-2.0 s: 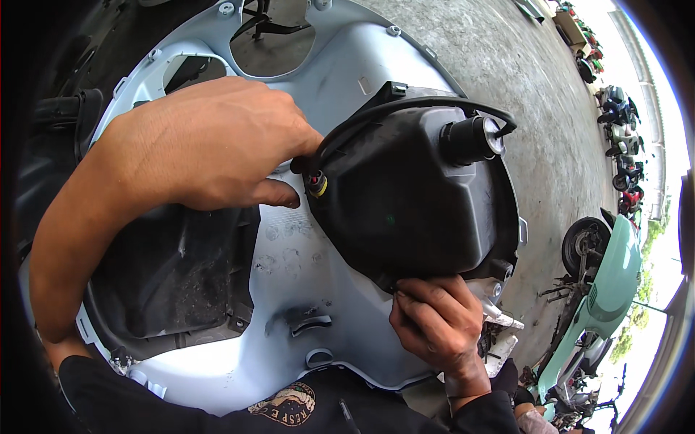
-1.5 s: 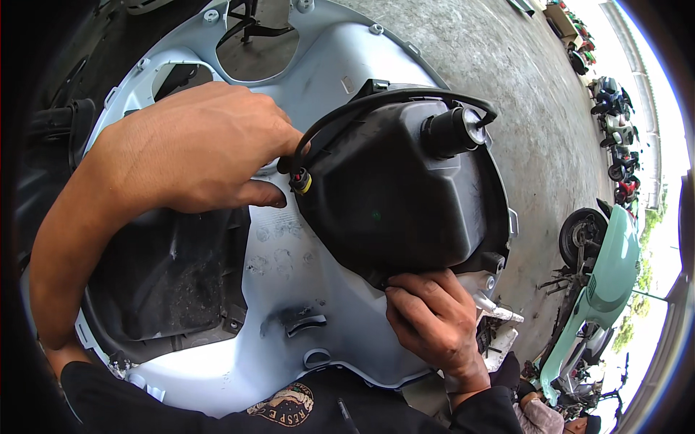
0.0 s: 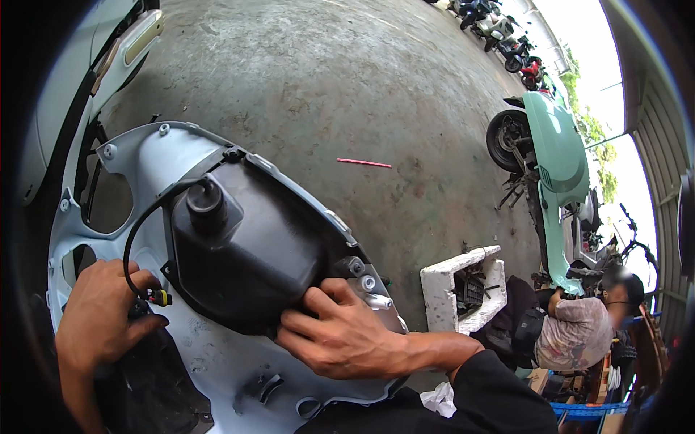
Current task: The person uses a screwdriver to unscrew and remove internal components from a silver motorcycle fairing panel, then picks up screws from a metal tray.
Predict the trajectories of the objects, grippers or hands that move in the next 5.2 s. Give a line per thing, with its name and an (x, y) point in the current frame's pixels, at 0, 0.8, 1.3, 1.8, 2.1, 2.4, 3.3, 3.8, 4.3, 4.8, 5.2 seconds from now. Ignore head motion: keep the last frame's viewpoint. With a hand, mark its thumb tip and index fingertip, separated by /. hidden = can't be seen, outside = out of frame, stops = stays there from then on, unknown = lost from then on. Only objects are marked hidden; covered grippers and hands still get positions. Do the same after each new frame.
silver fairing panel with black compartments: (193, 323) (184, 324) (182, 322) (182, 321) (184, 322) (183, 322) (191, 326) (183, 334) stops
left hand: (152, 326)/(144, 298) (131, 318)/(131, 289) (129, 317)/(130, 291) (128, 317)/(130, 289) (129, 316)/(130, 290) (127, 317)/(129, 289) (144, 325)/(140, 293) (156, 327)/(147, 295) stops
right hand: (298, 348)/(291, 334) (263, 355)/(266, 339) (258, 352)/(262, 338) (259, 354)/(263, 339) (259, 353)/(263, 339) (259, 353)/(264, 340) (294, 350)/(292, 338) (304, 341)/(292, 336) (305, 338)/(284, 334) (309, 339)/(286, 334) (313, 339)/(289, 337)

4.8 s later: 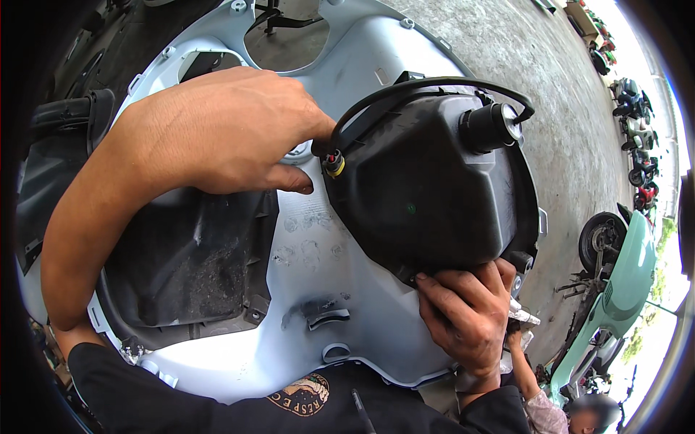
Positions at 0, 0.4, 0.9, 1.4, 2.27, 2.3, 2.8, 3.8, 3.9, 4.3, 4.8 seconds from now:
silver fairing panel with black compartments: (318, 215) (319, 215) (320, 215) (321, 214) (323, 214) (323, 214) (322, 214) (322, 213) (322, 213) (314, 212) (309, 228)
right hand: (428, 295)/(423, 279) (430, 297)/(422, 283) (429, 295)/(424, 279) (421, 292)/(426, 278) (426, 291)/(424, 277) (425, 290)/(425, 277) (419, 289)/(426, 278) (426, 287)/(427, 277) (427, 286)/(427, 276) (419, 289)/(420, 278) (449, 351)/(458, 330)

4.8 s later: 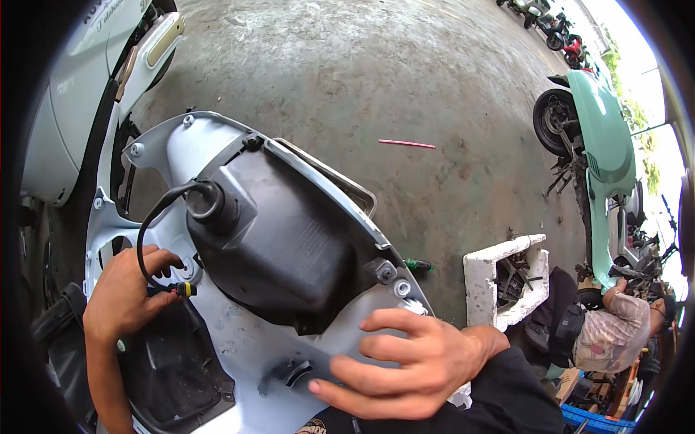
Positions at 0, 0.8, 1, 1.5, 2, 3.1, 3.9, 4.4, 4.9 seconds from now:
silver fairing panel with black compartments: (230, 320) (216, 331) (189, 327) (209, 324) (216, 323) (209, 329) (211, 330) (216, 332) (218, 329)
green and black screwdriver: (415, 266) (466, 231) (470, 228) (588, 259) (505, 302) (521, 268) (509, 276) (520, 261) (532, 243)
left hand: (173, 300)/(170, 270) (169, 240)/(188, 203) (259, 323)/(275, 306) (279, 331)/(293, 307) (276, 330)/(309, 309) (269, 328)/(310, 307) (264, 329)/(306, 306) (275, 323)/(301, 311) (277, 324)/(298, 309)
right hand: (353, 377)/(326, 365) (427, 279)/(432, 265) (485, 229)/(489, 214) unknown

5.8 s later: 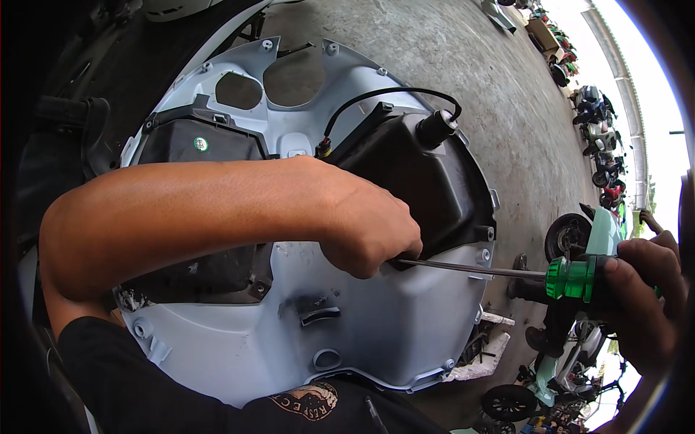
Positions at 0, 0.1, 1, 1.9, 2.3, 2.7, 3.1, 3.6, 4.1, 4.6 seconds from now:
silver fairing panel with black compartments: (306, 222) (304, 220) (308, 221) (336, 218) (401, 245) (393, 245) (383, 257) (366, 262) (353, 293) (307, 234)
green and black screwdriver: (543, 276) (541, 275) (541, 285) (552, 263) (529, 261) (527, 238) (533, 244) (571, 176) (580, 213) (587, 259)
left hand: (361, 247)/(396, 248) (362, 248)/(396, 248) (357, 249)/(395, 248) (351, 253)/(393, 242) (335, 236)/(379, 216) (326, 221)/(372, 207) (320, 216)/(365, 205) (315, 215)/(360, 207) (317, 227)/(355, 211) (333, 240)/(379, 230)
right hand: (599, 321)/(608, 273) (594, 284)/(599, 255) (577, 328)/(609, 267) (572, 281)/(589, 251) (545, 245)/(549, 230) (538, 229)/(537, 205) (563, 229)/(549, 178) (555, 227)/(579, 151) (539, 257)/(601, 199) (549, 316)/(627, 266)

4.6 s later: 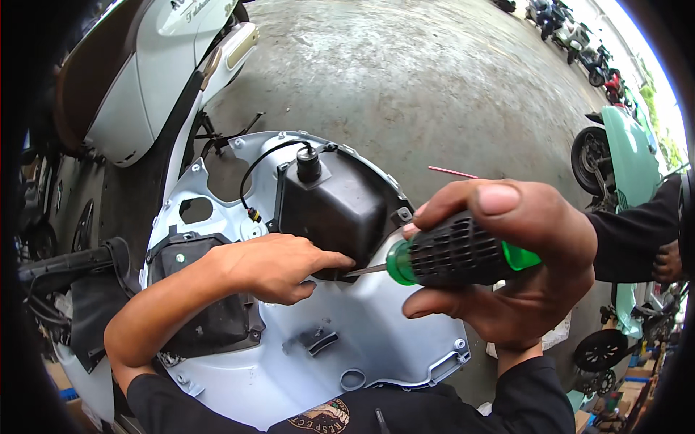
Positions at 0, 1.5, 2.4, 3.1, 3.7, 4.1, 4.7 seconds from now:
silver fairing panel with black compartments: (288, 288) (279, 314) (263, 330) (295, 298) stops
green and black screwdriver: (407, 264) (443, 265) (405, 254) (427, 248) (513, 221) (550, 188) (605, 128)
small dark screw: hidden hidden hidden hidden (461, 204) (337, 227) hidden
left hand: (305, 286)/(347, 262) (197, 220)/(195, 171) (215, 258)/(207, 225) (268, 243)/(271, 221) (362, 256)/(370, 209) (338, 252)/(353, 229) (233, 179)/(240, 166)
right hand: (422, 324)/(433, 269) (406, 241)/(409, 238) (370, 239)/(370, 241) (380, 227)/(381, 226) (460, 202)/(465, 185) (360, 239)/(341, 231) (639, 112)/(613, 96)

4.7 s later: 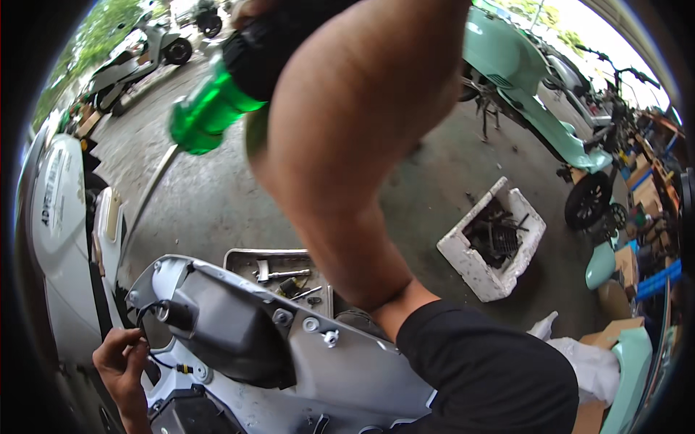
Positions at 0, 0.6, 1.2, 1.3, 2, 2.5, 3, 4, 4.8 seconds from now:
green and black screwdriver: (195, 125) (227, 269) (212, 269) (200, 266) (197, 273) (197, 273) (198, 273) (226, 249) (210, 237)
small dark screw: hidden hidden (106, 333) (94, 329) (88, 325) (88, 325) (92, 335) (94, 318) hidden
left hand: (138, 343)/(137, 331) (133, 330)/(143, 327) (88, 329)/(99, 314) (80, 332)/(87, 314) (79, 330)/(83, 308) (79, 333)/(82, 314) (79, 333)/(86, 320) (82, 320)/(92, 300) (86, 320)/(93, 295)
right hand: (173, 65)/(207, 65) (250, 252)/(279, 207) (259, 270)/(236, 234) (247, 268)/(224, 232) (236, 273)/(225, 240) (239, 274)/(223, 241) (244, 268)/(228, 235) (259, 252)/(253, 218) (255, 238)/(248, 202)

